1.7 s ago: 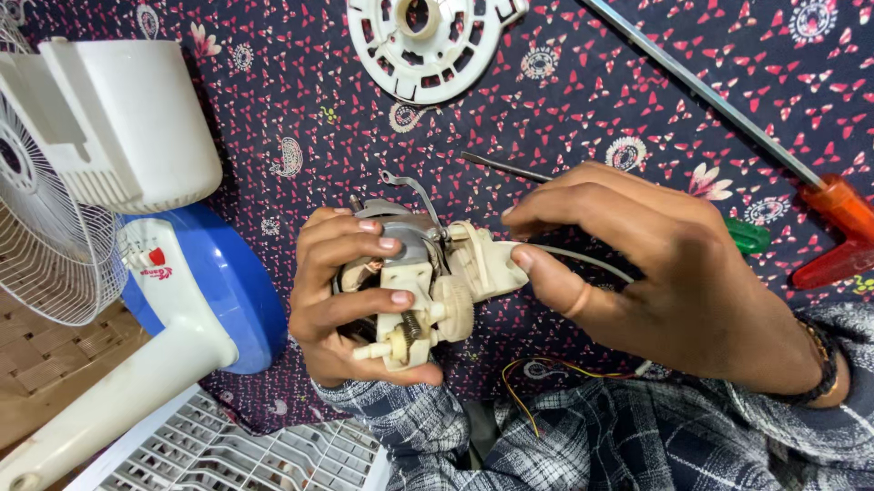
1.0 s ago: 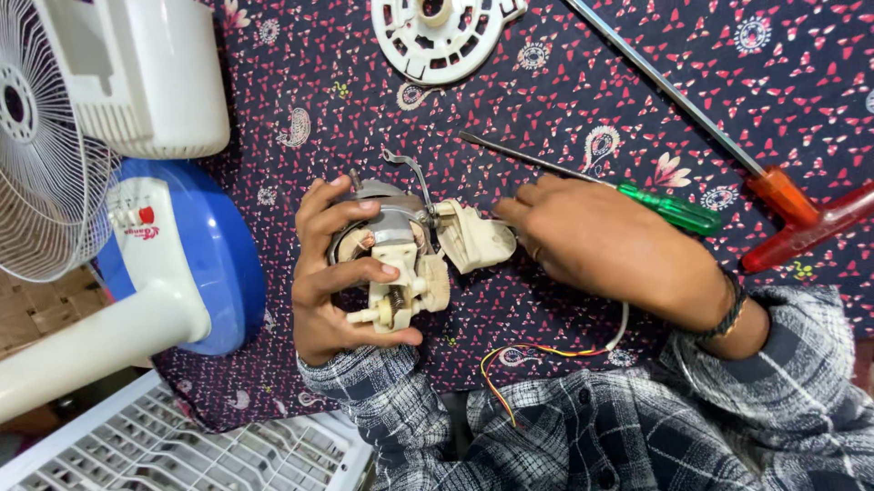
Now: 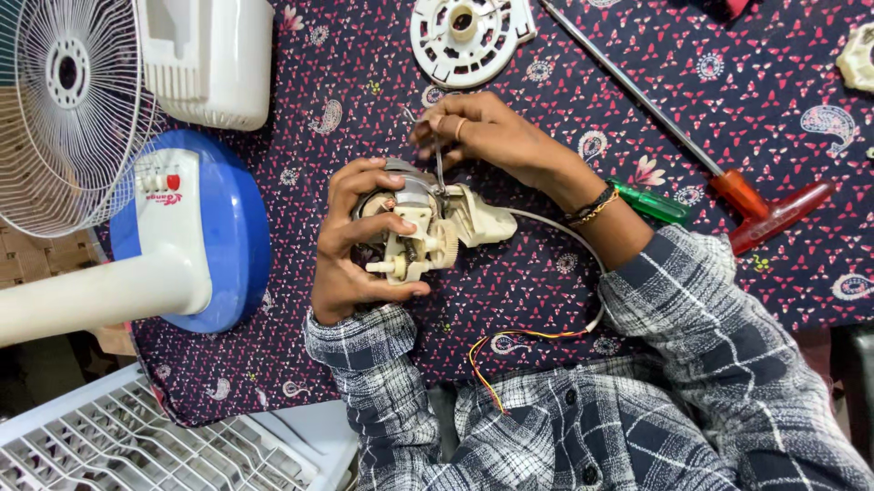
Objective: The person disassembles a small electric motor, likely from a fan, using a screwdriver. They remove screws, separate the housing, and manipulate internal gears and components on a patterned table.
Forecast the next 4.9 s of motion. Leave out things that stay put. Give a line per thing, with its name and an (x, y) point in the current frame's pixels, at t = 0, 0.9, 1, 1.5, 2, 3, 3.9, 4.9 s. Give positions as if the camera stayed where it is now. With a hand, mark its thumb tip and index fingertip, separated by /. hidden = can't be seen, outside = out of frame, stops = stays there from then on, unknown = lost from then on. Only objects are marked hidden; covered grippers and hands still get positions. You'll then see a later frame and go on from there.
fan motor with cream gearbox and cable: (410, 221) (344, 213) (340, 210) (328, 210) (346, 209) (420, 222) (423, 223) (431, 220)
curved metal link arm: (438, 158) (387, 202) (384, 213) (362, 206) (402, 213) hidden outside hidden
cream plastic ring nut: (859, 59) (859, 59) (859, 59) (859, 59) (859, 59) (859, 59) (826, 97) outside
left hand: (432, 291)/(410, 228) (333, 274)/(315, 199) (323, 268)/(311, 191) (319, 267)/(307, 181) (351, 270)/(334, 191) (432, 296)/(417, 231) (437, 298)/(422, 234) (451, 292)/(442, 227)
right hand: (437, 121)/(421, 135) (403, 201)/(394, 188) (401, 212)/(394, 200) (380, 206)/(375, 193) (419, 214)/(413, 206) outside outside outside

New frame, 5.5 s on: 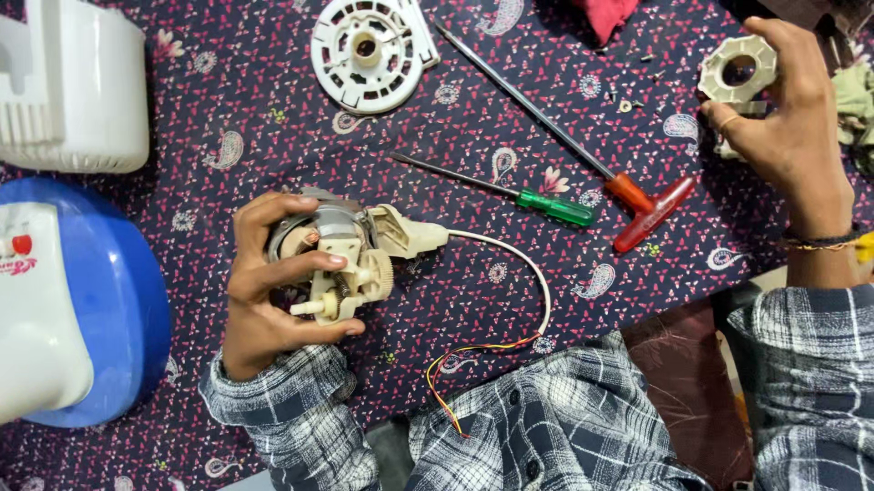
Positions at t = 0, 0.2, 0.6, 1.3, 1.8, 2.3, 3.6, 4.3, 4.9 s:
fan motor with cream gearbox and cable: (332, 255) (332, 252) (334, 253) (339, 255) (337, 254) (340, 253) (333, 273) stops
cream plastic ring nut: (737, 71) (743, 80) (715, 85) hidden hidden (734, 67) hidden hidden (677, 90)
left hand: (363, 330)/(341, 262) (363, 330)/(341, 263) (366, 329)/(342, 263) (368, 332)/(347, 265) (369, 332)/(347, 264) (369, 332)/(348, 265) (382, 330)/(291, 213) (380, 321)/(296, 209) (383, 322)/(313, 219)
right hand: (715, 111)/(755, 46) (717, 115)/(769, 55) (693, 124)/(741, 63) (714, 100)/(695, 54) (728, 99)/(702, 76) (714, 108)/(754, 61) (382, 265)/(351, 253) (358, 270)/(338, 256) (359, 262)/(352, 242)

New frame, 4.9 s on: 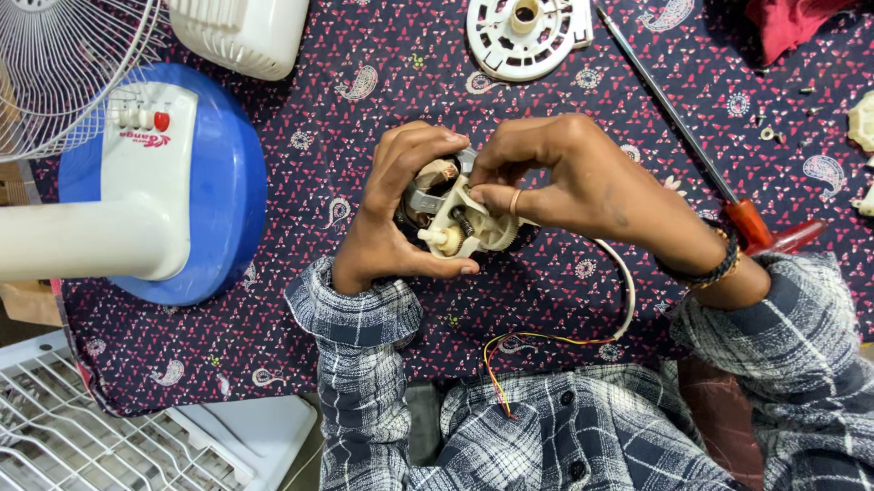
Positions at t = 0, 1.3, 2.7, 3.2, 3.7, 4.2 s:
fan motor with cream gearbox and cable: (453, 205) (458, 203) (464, 200) (464, 199) (466, 198) (469, 194)
left hand: (480, 268)/(458, 144) (481, 269)/(467, 153) (479, 266)/(466, 151) (481, 267)/(467, 152) (481, 266)/(467, 153) (477, 266)/(474, 168)
right hand: (483, 201)/(479, 180) (511, 217)/(470, 181) (527, 217)/(491, 185) (530, 215)/(503, 188) (527, 206)/(486, 180) outside

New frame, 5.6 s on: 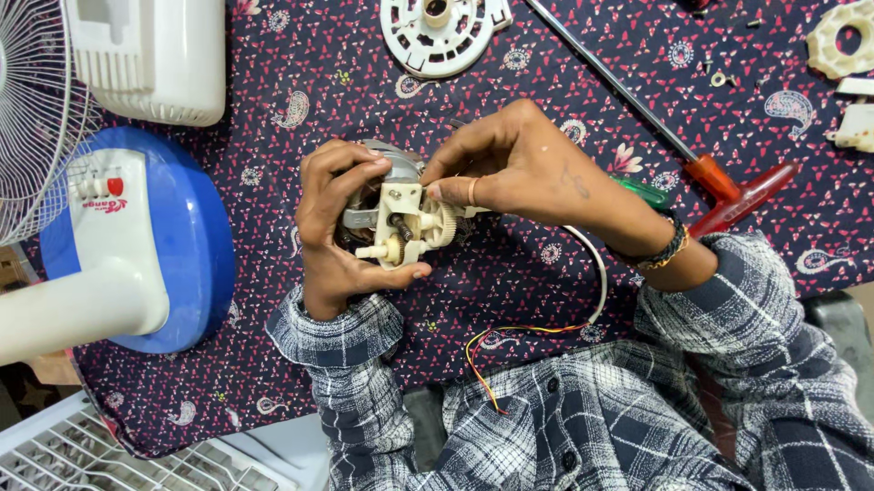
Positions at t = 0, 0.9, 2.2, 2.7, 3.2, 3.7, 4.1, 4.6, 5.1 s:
long red T-handle screwdriver: (630, 98) (630, 98) (630, 98) (628, 88) (763, 59) (743, 24) (728, 35) (591, 193) (592, 217)
green-handled screwdriver: (619, 183) hidden (583, 171) stops
right hand: (443, 196)/(429, 183) (431, 189)/(416, 169) (639, 217)/(643, 176) (631, 116)/(655, 101) (722, 67)/(715, 57) (763, 9)/(770, 0) (730, 54)/(740, 24) (642, 207)/(626, 178) (660, 239)/(637, 205)

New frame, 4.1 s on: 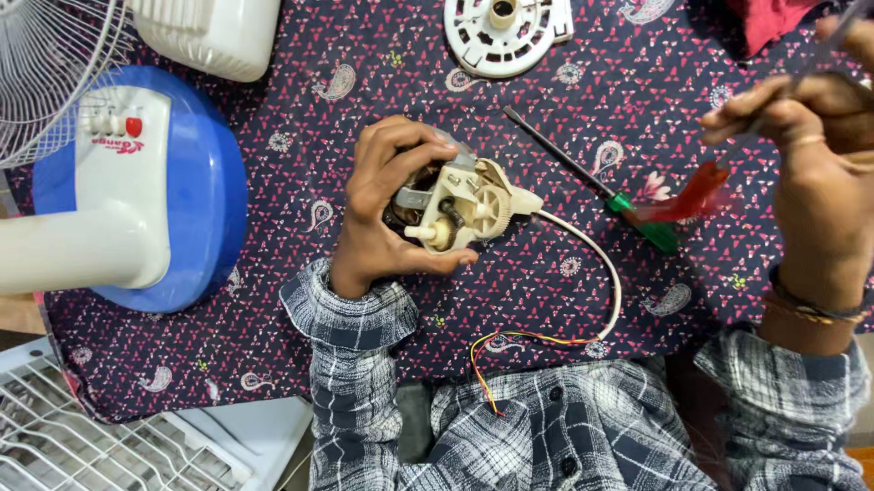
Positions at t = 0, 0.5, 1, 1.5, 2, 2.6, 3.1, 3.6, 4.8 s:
fan motor with cream gearbox and cable: (449, 196) (447, 202) (447, 202) (448, 199) (449, 190) (461, 168) (459, 169) (458, 169) (457, 188)
long red T-handle screwdriver: (785, 89) (644, 209) (642, 231) (645, 230) (664, 223) (678, 159) (626, 150) (636, 155) (592, 182)
left hand: (474, 251)/(450, 153) (474, 256)/(452, 155) (476, 257)/(451, 155) (473, 254)/(451, 154) (481, 241)/(456, 141) (499, 211)/(471, 121) (495, 210)/(465, 118) (492, 210)/(467, 117) (486, 233)/(461, 134)
right hand: (777, 108)/(791, 83) (682, 231)/(673, 201) (694, 264)/(681, 228) (691, 259)/(677, 226) (753, 264)/(712, 219) (757, 158)/(716, 123) (742, 141)/(726, 120) (732, 162)/(693, 126) (677, 188)/(714, 181)

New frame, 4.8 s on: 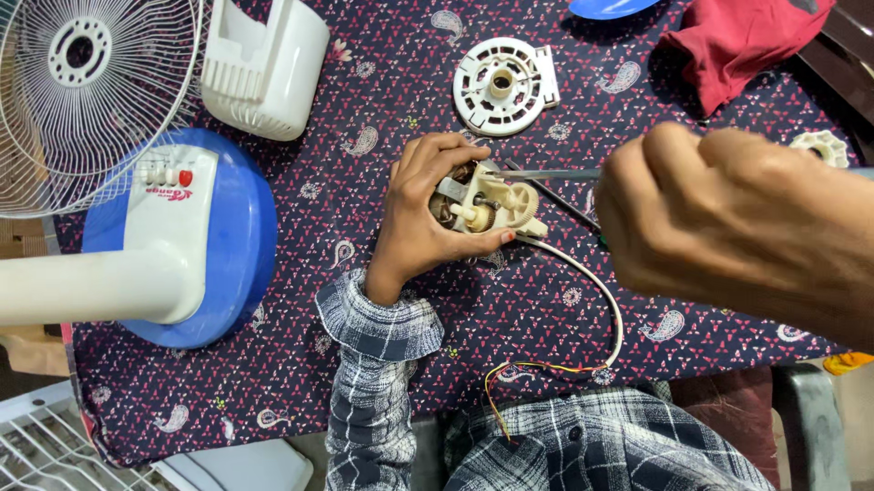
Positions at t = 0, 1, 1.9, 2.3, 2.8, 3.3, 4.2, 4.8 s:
fan motor with cream gearbox and cable: (481, 199) (457, 224) (444, 236) stops
long red T-handle screwdriver: (595, 175) (617, 149) (631, 186) (634, 200) (653, 215) (636, 228) (628, 225) (620, 213)
small metal screw: hidden (482, 154) (513, 137) (516, 152) (543, 147) (546, 143) stops
left hand: (506, 238)/(484, 155) (480, 277)/(455, 190) (474, 308)/(445, 230) stops
right hand: (662, 182)/(690, 173) (665, 170)/(630, 142) (611, 199)/(601, 176) (612, 204)/(608, 186) (630, 218)/(628, 198) (613, 221)/(615, 206) (611, 220)/(612, 209) (607, 212)/(610, 209)

